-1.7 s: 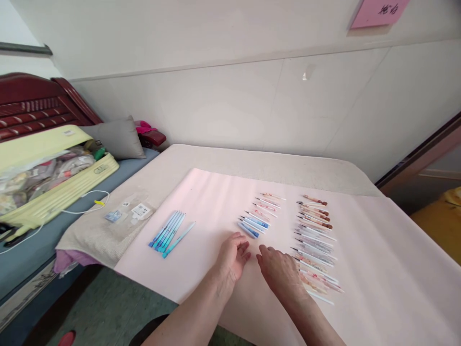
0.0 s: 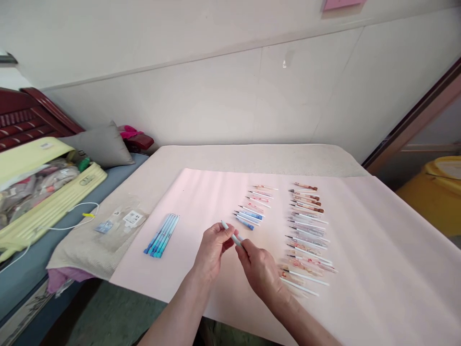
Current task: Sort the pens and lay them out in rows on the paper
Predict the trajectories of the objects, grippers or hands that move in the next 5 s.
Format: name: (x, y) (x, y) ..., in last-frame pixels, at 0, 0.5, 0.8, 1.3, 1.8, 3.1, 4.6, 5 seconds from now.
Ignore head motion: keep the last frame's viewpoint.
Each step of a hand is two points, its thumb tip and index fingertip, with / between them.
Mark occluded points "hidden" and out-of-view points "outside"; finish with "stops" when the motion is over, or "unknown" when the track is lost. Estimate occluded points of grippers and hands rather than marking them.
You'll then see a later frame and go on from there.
white pen with teal cap: (233, 236) (235, 238) (236, 238) (239, 237) (234, 236) (254, 236) (235, 240) (238, 235)
left hand: (233, 227)/(233, 229) (230, 231)/(229, 224) (233, 231)/(230, 222) (229, 224)/(229, 219) (213, 221)/(213, 222) (224, 230)/(223, 229) (225, 232)/(225, 230) (227, 234)/(228, 233)
right hand: (240, 244)/(241, 253) (240, 246)/(248, 259) (241, 245)/(248, 260) (243, 246)/(247, 255) (244, 246)/(243, 249) (256, 242)/(253, 243) (234, 244)/(243, 252) (239, 236)/(242, 243)

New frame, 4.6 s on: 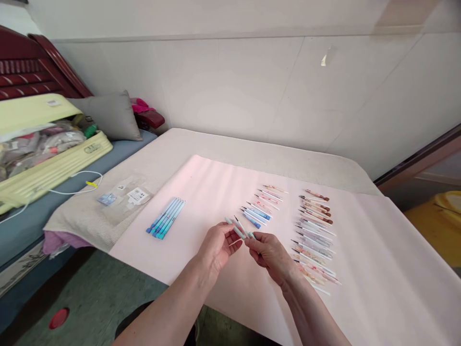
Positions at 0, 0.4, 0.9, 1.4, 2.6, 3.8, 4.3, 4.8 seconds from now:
white pen with teal cap: (246, 235) (251, 231) (249, 237) (250, 243) (236, 236) (240, 230) stops
left hand: (236, 225)/(236, 223) (237, 227)/(239, 226) (246, 231)/(244, 231) (249, 237)/(247, 233) (237, 235)/(233, 232) (238, 231)/(237, 231) (224, 222)/(221, 220) (183, 225)/(180, 212)
right hand: (245, 239)/(253, 248) (251, 231)/(252, 239) (253, 238)/(248, 233) (263, 239)/(256, 239) (253, 242)/(243, 235) (255, 241)/(248, 236) (255, 242)/(253, 243) (260, 250)/(258, 252)

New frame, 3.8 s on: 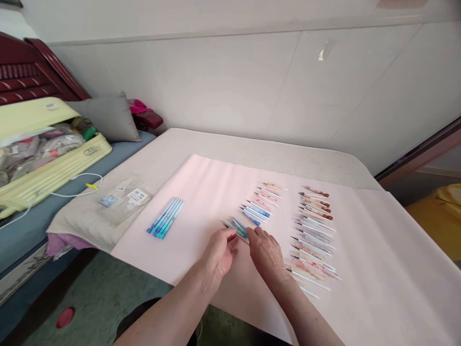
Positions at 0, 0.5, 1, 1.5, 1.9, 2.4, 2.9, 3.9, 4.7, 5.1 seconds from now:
white pen with turquoise cap: (171, 219) (171, 219) (178, 216) (189, 221) (212, 231) (248, 248) (244, 246) (242, 244) (254, 244) (248, 253)
left hand: (237, 230)/(237, 229) (223, 221)/(220, 218) (183, 224)/(180, 211) (185, 222)/(187, 217) (210, 220)/(209, 222) (245, 236)/(246, 233) (240, 232)/(237, 236) (226, 224)/(225, 227) (235, 231)/(236, 231) (243, 242)/(244, 239)
right hand: (255, 239)/(248, 234) (255, 240)/(253, 241) (260, 247)/(257, 249) (249, 256)/(246, 258) (244, 254)/(237, 255) (250, 247)/(248, 262) (249, 253)/(252, 265) (255, 251)/(259, 267) (272, 252)/(269, 248) (257, 253)/(255, 256)

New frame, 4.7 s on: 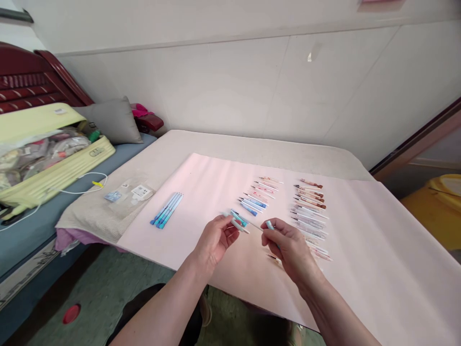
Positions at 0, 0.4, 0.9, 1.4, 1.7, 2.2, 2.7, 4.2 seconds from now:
white pen with turquoise cap: (249, 225) (244, 233) (247, 240) (241, 233) (232, 229) (226, 226) (227, 228) (233, 231)
white pen with aqua-blue cap: (171, 211) (171, 211) (171, 211) (171, 211) (171, 211) (171, 211) (171, 211) (235, 220)
left hand: (232, 216)/(233, 217) (239, 225)/(240, 223) (254, 237)/(254, 233) (244, 228)/(243, 227) (233, 225)/(230, 225) (227, 228)/(223, 226) (224, 227)/(220, 226) (233, 214)/(232, 216)
right hand: (265, 231)/(263, 229) (252, 234)/(250, 237) (251, 228)/(240, 234) (245, 225)/(238, 224) (235, 234)/(230, 230) (229, 231)/(226, 224) (249, 233)/(240, 231) (240, 229)/(237, 235)

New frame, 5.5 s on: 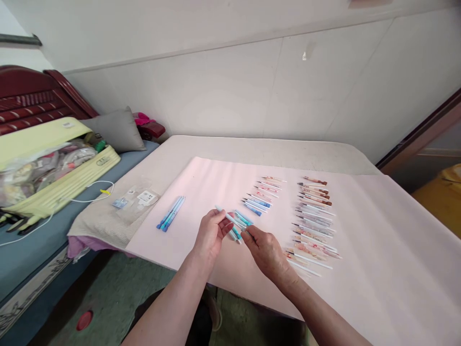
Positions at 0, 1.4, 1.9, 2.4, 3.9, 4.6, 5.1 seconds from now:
white pen with aqua-blue cap: (235, 222) (248, 220) (243, 230) (244, 234) (228, 236) (231, 238) (231, 238)
left hand: (226, 210)/(225, 213) (226, 214)/(227, 215) (242, 224)/(242, 222) (249, 229)/(251, 225) (224, 229)/(216, 223) (222, 242)/(219, 229) (208, 240)/(209, 234)
right hand: (244, 231)/(249, 242) (269, 222)/(265, 221) (248, 231)/(248, 235) (252, 222)/(253, 233) (275, 217)/(267, 213) (282, 221)/(272, 218) (274, 223)/(265, 221)

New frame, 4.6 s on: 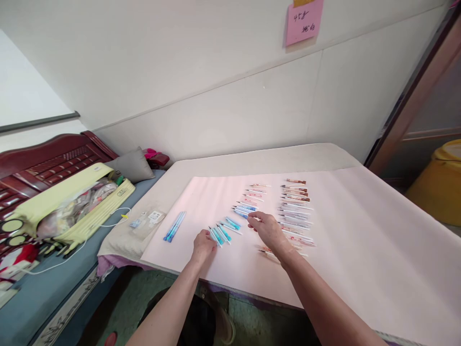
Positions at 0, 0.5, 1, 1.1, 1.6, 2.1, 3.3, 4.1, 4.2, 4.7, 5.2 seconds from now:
pale pen with blue cap: (177, 227) (177, 227) (177, 225) (178, 225) (223, 217) (224, 224) (225, 225) (224, 225) (225, 226) (229, 224) (232, 221)
left hand: (215, 245)/(212, 234) (204, 244)/(204, 239) (173, 231)/(176, 229) (174, 231)/(177, 229) (222, 223)/(223, 222) (216, 213)/(220, 212) (221, 216)/(221, 218) (213, 213)/(214, 217) (212, 213)/(212, 217) (216, 215)/(216, 219) (217, 215)/(219, 218)
right hand: (250, 218)/(247, 217) (246, 220)/(243, 221) (241, 222)/(239, 223) (240, 223)/(238, 224) (232, 224)/(229, 229) (227, 231)/(227, 236) (230, 230)/(235, 237) (228, 229)/(236, 237) (229, 228)/(238, 237) (234, 223)/(236, 228) (239, 220)/(239, 220)

